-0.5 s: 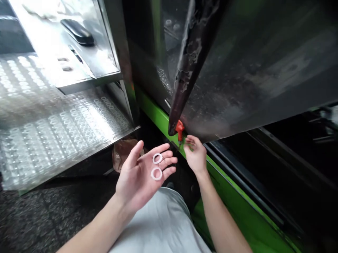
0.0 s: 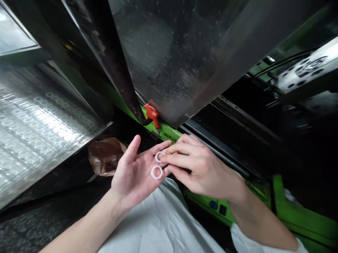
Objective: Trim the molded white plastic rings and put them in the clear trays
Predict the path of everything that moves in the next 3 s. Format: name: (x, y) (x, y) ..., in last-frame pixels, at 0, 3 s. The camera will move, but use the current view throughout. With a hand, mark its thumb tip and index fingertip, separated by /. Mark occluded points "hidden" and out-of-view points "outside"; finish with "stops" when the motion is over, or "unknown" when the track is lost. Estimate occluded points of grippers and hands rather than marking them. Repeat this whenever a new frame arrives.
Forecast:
thin white plastic ring: (160, 157) outside
right hand: (169, 164)/(158, 165) outside

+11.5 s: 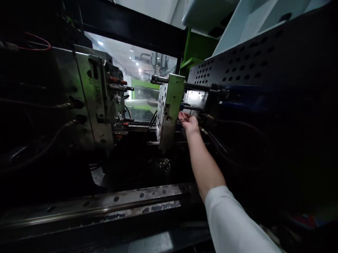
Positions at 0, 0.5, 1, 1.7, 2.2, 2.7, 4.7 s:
sliding machine safety door with window and black handle: hidden hidden hidden (79, 168) (106, 167) (137, 167) (144, 175)

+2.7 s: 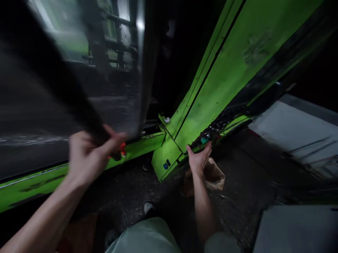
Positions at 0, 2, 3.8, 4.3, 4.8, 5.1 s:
red air blow gun: (123, 148) (147, 140) hidden hidden hidden hidden
sliding machine safety door with window and black handle: (79, 88) (41, 40) hidden hidden hidden hidden
left hand: (125, 133)/(118, 142) (188, 139)/(174, 114) unknown

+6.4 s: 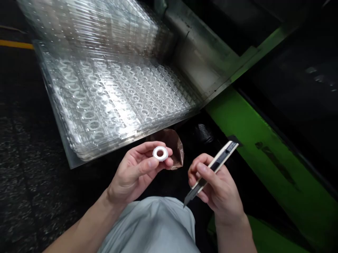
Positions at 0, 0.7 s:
thick white molded ring: (160, 153) (167, 156)
utility knife: (211, 171) (241, 162)
left hand: (160, 160)/(164, 147) (174, 165)/(170, 149)
right hand: (197, 163)/(194, 172) (221, 159)/(219, 155)

